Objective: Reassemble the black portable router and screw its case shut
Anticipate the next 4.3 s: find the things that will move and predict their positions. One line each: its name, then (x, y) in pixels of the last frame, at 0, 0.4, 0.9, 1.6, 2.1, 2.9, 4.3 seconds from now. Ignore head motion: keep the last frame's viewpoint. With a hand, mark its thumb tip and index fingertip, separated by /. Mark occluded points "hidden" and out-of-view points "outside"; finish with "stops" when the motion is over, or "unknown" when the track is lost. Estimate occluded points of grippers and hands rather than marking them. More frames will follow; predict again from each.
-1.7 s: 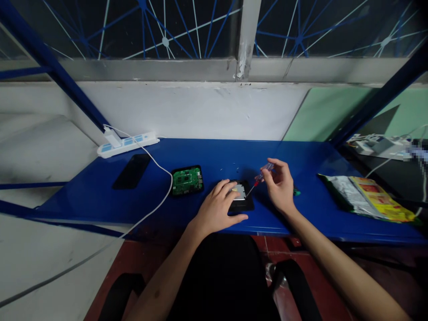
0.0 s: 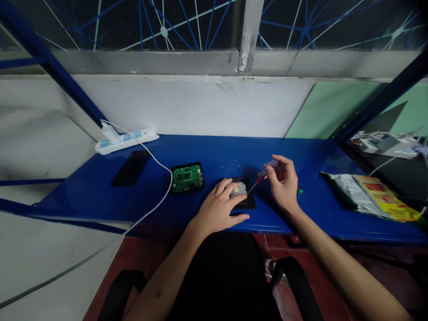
small screwdriver with red and clear handle: (262, 176) (262, 175) (261, 175) (249, 175) (252, 176) stops
left hand: (248, 217)/(246, 197) (248, 216)/(246, 197) (248, 217)/(246, 197) (248, 213)/(235, 180) stops
right hand: (267, 167)/(272, 158) (267, 169)/(271, 158) (265, 171)/(271, 159) (250, 174)/(247, 162) (257, 175)/(254, 165) (259, 173)/(255, 159) (258, 173)/(256, 162)

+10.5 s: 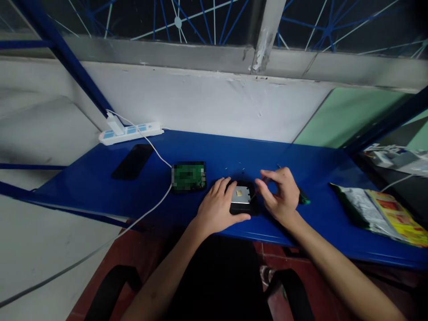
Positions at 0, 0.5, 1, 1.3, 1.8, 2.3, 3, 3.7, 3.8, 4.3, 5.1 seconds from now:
small screwdriver with red and clear handle: (261, 182) (259, 185) (260, 181) (263, 179) (263, 165) (262, 166) (255, 174) (249, 179) stops
left hand: (250, 218)/(237, 183) (249, 217)/(237, 183) (249, 217)/(237, 183) (240, 217)/(233, 180) (240, 217)/(231, 181) (241, 218)/(231, 182) (238, 217)/(230, 186) (239, 217)/(229, 191) (239, 217)/(229, 191) (239, 218)/(229, 192) (239, 218)/(230, 196)
right hand: (258, 181)/(261, 172) (260, 183)/(261, 171) (259, 184)/(261, 170) (266, 174)/(270, 160) (267, 162)/(278, 157) (265, 163)/(274, 157) (264, 165)/(271, 160) (256, 169)/(261, 164) stops

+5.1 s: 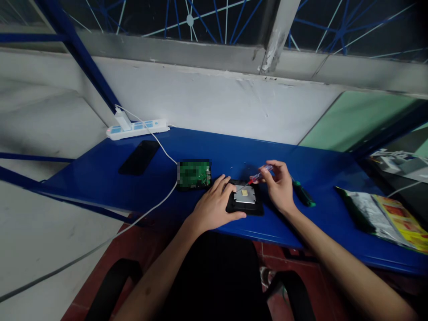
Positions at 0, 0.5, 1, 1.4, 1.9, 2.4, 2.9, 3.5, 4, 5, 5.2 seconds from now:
left hand: (243, 217)/(235, 195) (244, 216)/(237, 193) (244, 217)/(235, 196) (244, 217)/(235, 197) (243, 217)/(235, 198) (243, 217)/(234, 198) (244, 217)/(235, 198) (244, 216)/(235, 198) (241, 209)/(234, 195) stops

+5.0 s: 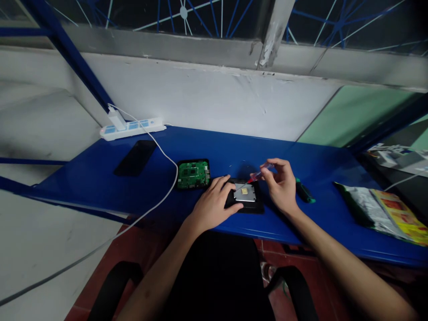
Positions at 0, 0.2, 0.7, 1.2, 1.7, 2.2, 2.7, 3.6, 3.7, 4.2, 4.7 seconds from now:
small screwdriver with red and clear handle: (255, 177) (255, 177) (256, 176) (256, 176) (256, 176) (257, 177) (258, 177) (251, 176) (249, 174) (239, 172) (242, 174)
right hand: (263, 169)/(269, 162) (264, 169)/(268, 162) (264, 169)/(269, 162) (264, 169)/(269, 161) (265, 168)/(270, 161) (264, 173)/(270, 164) (264, 172)/(271, 164) (257, 173)/(260, 161) (252, 172)/(251, 159) (246, 168)/(238, 153) (247, 172)/(243, 159)

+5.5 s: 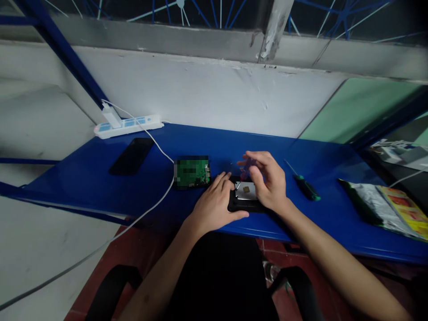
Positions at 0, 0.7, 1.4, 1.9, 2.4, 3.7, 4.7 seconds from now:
left hand: (246, 216)/(236, 194) (246, 215)/(235, 194) (246, 214)/(235, 192) (247, 215)/(235, 191) (247, 215)/(236, 192) (248, 216)/(236, 191) (249, 217)/(237, 181)

